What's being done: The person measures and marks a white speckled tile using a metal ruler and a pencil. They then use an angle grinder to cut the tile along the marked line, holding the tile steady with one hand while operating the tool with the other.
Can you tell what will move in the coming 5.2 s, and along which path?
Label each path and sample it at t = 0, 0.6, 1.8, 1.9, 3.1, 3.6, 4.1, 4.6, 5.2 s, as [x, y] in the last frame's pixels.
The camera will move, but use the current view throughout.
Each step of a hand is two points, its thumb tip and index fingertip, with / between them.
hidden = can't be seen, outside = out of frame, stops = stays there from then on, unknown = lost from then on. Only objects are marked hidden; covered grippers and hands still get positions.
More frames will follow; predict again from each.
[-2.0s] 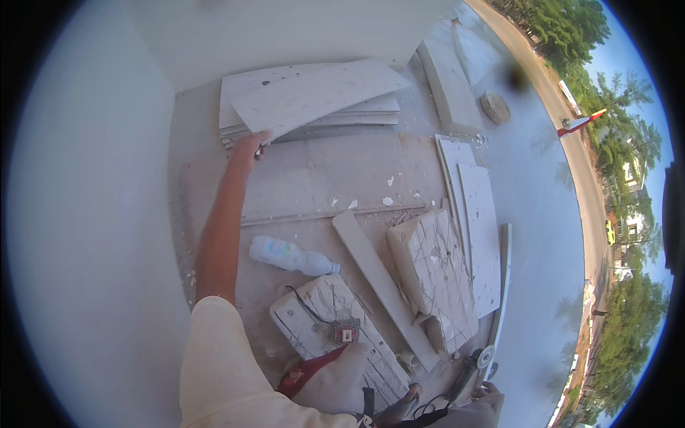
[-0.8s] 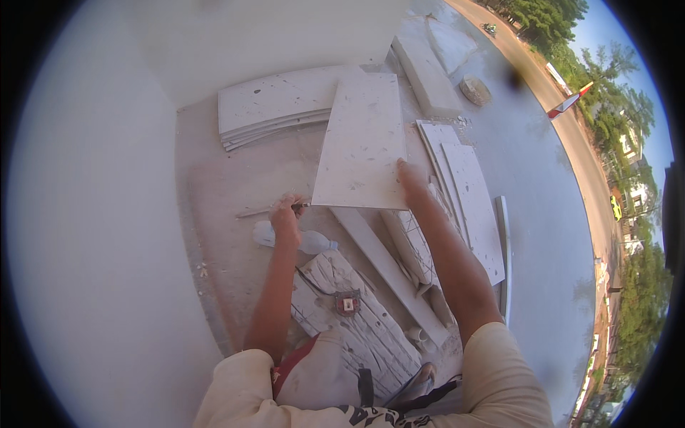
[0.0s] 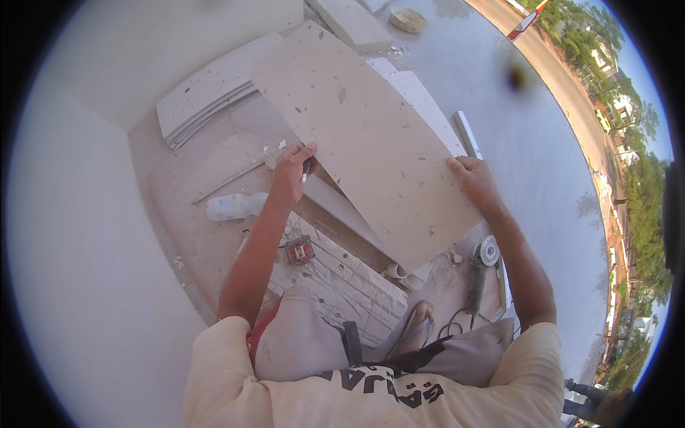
white speckled tile: [369, 144] [387, 193] [383, 185] stops
black pencil: [306, 171] [345, 219] [293, 207] [293, 208] [403, 186] [463, 226] [462, 226] [461, 225] [445, 220]
left hand: [314, 144]/[313, 152] [358, 203]/[354, 209] [296, 181]/[293, 176] [295, 180]/[292, 175] [416, 199]/[412, 176] [436, 262]/[449, 235] [322, 122]/[301, 102] [294, 109]/[269, 97] [303, 279]/[297, 239]
right hand: [449, 160]/[449, 176] [448, 206]/[452, 215] [353, 248]/[352, 218] [351, 252]/[348, 221] [473, 223]/[483, 217] [456, 226]/[448, 225] [454, 228]/[448, 227] [455, 229]/[449, 227] [438, 231]/[435, 226]

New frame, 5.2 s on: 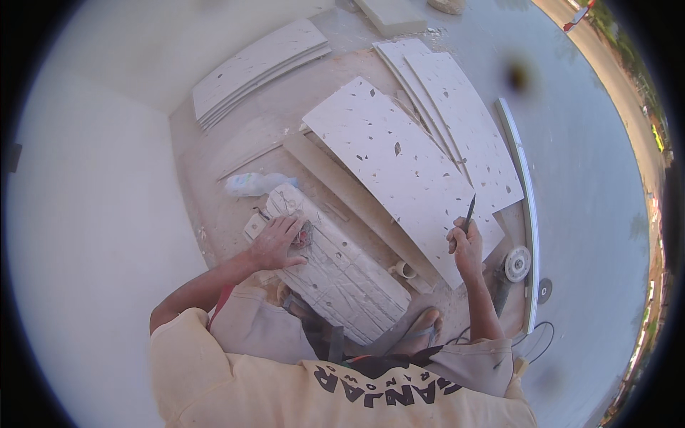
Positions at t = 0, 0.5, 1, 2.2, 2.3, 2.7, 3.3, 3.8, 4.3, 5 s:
black pencil: [467, 218] [403, 213] [474, 199] [390, 62] [386, 61] [383, 58] [377, 62] [392, 63] [399, 78] [412, 97]
red and grey tape measure: [300, 233] [375, 224] [448, 215] [392, 79] [387, 78] [384, 73] [377, 76] [378, 80] stops
left hand: [303, 260]/[301, 219] [388, 238]/[376, 214] [382, 178]/[384, 145] [312, 129]/[311, 131] [312, 128]/[311, 131] [314, 125]/[307, 126] [312, 127]/[307, 124] [321, 117]/[317, 111] [358, 90]/[355, 87] [376, 87]/[372, 83]
right hand: [457, 230]/[454, 224] [384, 232]/[387, 223] [465, 206]/[447, 204] [387, 91]/[402, 78] [384, 88]/[397, 74] [382, 83]/[391, 72] [374, 86]/[383, 77] [383, 75]/[395, 78] [397, 92]/[397, 81] [412, 96]/[411, 92]

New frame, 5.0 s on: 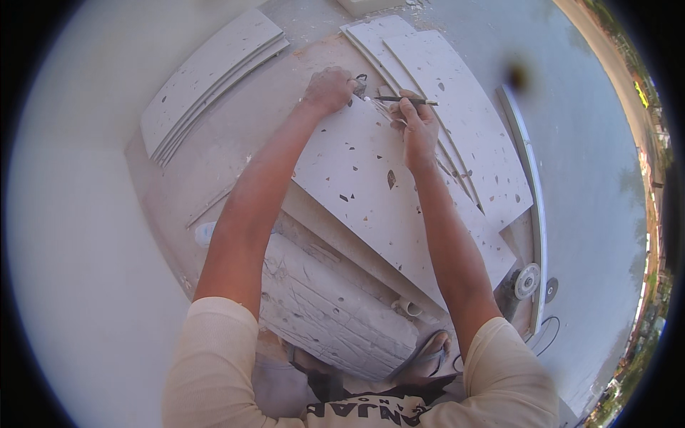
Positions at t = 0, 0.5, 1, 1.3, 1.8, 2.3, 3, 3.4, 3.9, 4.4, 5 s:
black pencil: [405, 101] [423, 99] [380, 100] [379, 69] hidden hidden [410, 42] [377, 79] [371, 85] stops
red and grey tape measure: [356, 85] [357, 97] [357, 117] [364, 94] [369, 70] [356, 68] [365, 67] stops
left hand: [355, 86]/[349, 80] [370, 67]/[368, 61] [333, 114]/[337, 99] [311, 123]/[314, 123] [304, 127]/[299, 123] [334, 93]/[326, 91] [348, 77]/[346, 79] stops
right hand: [406, 101]/[402, 93] [408, 97]/[416, 89] [351, 116]/[363, 94] [352, 79]/[358, 81] [362, 54]/[369, 61] [351, 54]/[360, 61] [402, 47]/[404, 37] [373, 75]/[370, 76] [352, 90]/[354, 85] stops

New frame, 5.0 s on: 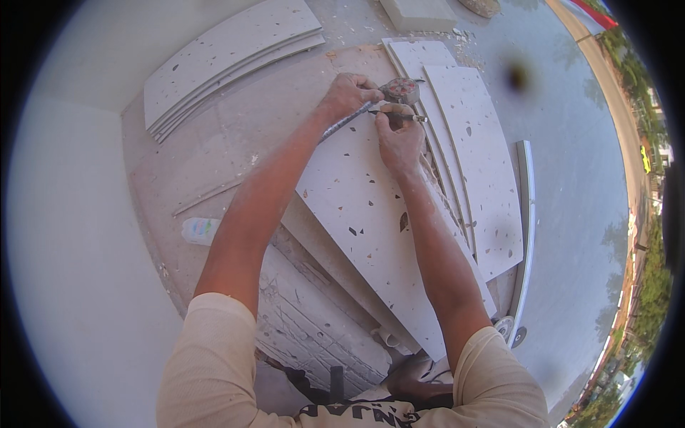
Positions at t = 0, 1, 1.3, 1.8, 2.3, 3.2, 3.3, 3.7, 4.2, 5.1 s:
black pencil: [399, 116] [530, 312] [528, 358] [514, 347] [510, 343] [495, 326] [495, 325] [495, 319] [494, 318] hidden
red and grey tape measure: [401, 92] [497, 130] [540, 274] [527, 294] [521, 300] [512, 280] [511, 280] [510, 279] [511, 280] [512, 273]
long metal straightedge: [529, 240] [529, 240] [529, 240] [529, 240] [529, 240] [529, 240] [529, 240] [529, 240] [529, 240] [542, 279]
left hand: [381, 96]/[375, 97] [472, 147]/[467, 141] [523, 274]/[521, 269] [513, 296]/[511, 292] [507, 301]/[505, 296] [496, 288]/[502, 271] [496, 287]/[502, 271] [494, 287]/[500, 270] [494, 288]/[500, 272] [495, 284]/[496, 267]
right hand: [379, 114]/[382, 109] [517, 304]/[515, 295] [528, 345]/[526, 337] [514, 338]/[511, 331] [509, 336]/[507, 329] [493, 322]/[490, 316] [493, 321]/[490, 314] [491, 314]/[490, 308] [490, 314]/[488, 307] [507, 314]/[520, 310]

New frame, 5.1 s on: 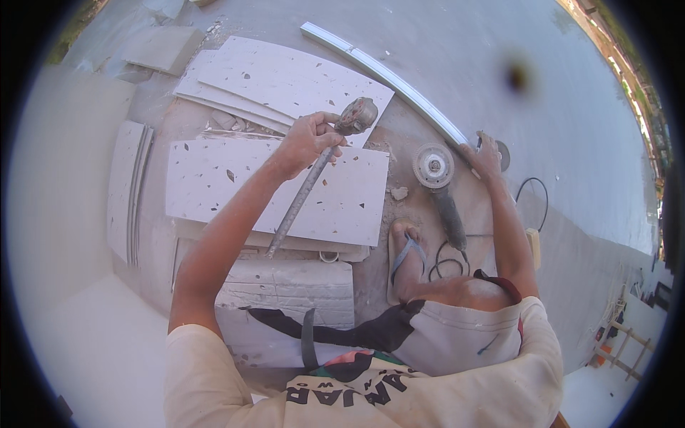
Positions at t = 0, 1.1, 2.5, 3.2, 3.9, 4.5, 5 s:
black pencil: hidden [373, 150] hidden [432, 199] [431, 170] stops
red and grey tape measure: [358, 116] [272, 303] hidden hidden hidden hidden hidden
long metal straightedge: [400, 87] [276, 156] [282, 162] [264, 154] [264, 138] [266, 138] [290, 134]
angle grinder: [442, 195] [442, 195] [466, 186] [464, 170] stops
left hand: [342, 139]/[342, 126] [262, 310]/[263, 294] [259, 160]/[222, 160] [257, 168]/[222, 167] [254, 165]/[220, 164] [252, 166]/[219, 164] [248, 165]/[217, 164]
right hand: [465, 148]/[478, 134] [363, 171]/[365, 146] [463, 208]/[477, 189] [424, 212]/[419, 184] [423, 193]/[419, 169] stops

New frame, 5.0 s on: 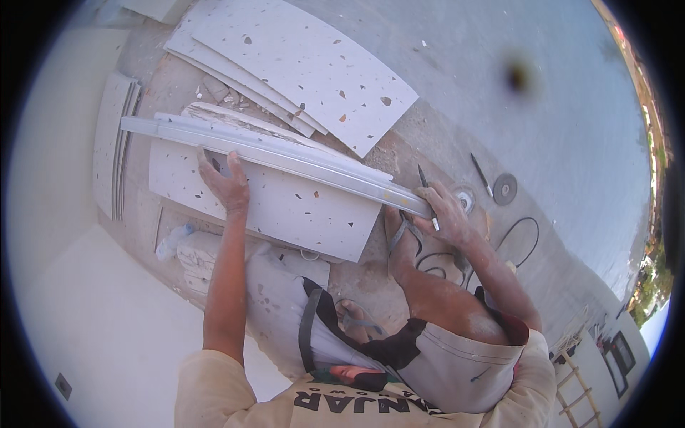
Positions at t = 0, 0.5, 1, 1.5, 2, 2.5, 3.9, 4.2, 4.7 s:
black pencil: [428, 196] [428, 195] [431, 193] [431, 193] [431, 193] [253, 90] [214, 116] [275, 129] [389, 166]
long metal straightedge: [278, 157] [278, 157] [262, 153] [263, 153] [264, 152] [262, 152] [253, 145] [273, 153] [283, 154]
left hand: [233, 153]/[199, 148] [233, 153]/[198, 148] [241, 153]/[203, 147] [244, 155]/[204, 147] [258, 157]/[205, 147] [262, 156]/[206, 146] [266, 156]/[210, 147] [262, 156]/[208, 146] [256, 156]/[204, 146]
right hand: [418, 220]/[418, 192] [418, 218]/[417, 191] [419, 218]/[419, 189] [418, 217]/[420, 189] [418, 217]/[421, 188] [244, 94]/[241, 91] [214, 122]/[214, 117] [277, 136]/[276, 131] [391, 172]/[385, 166]

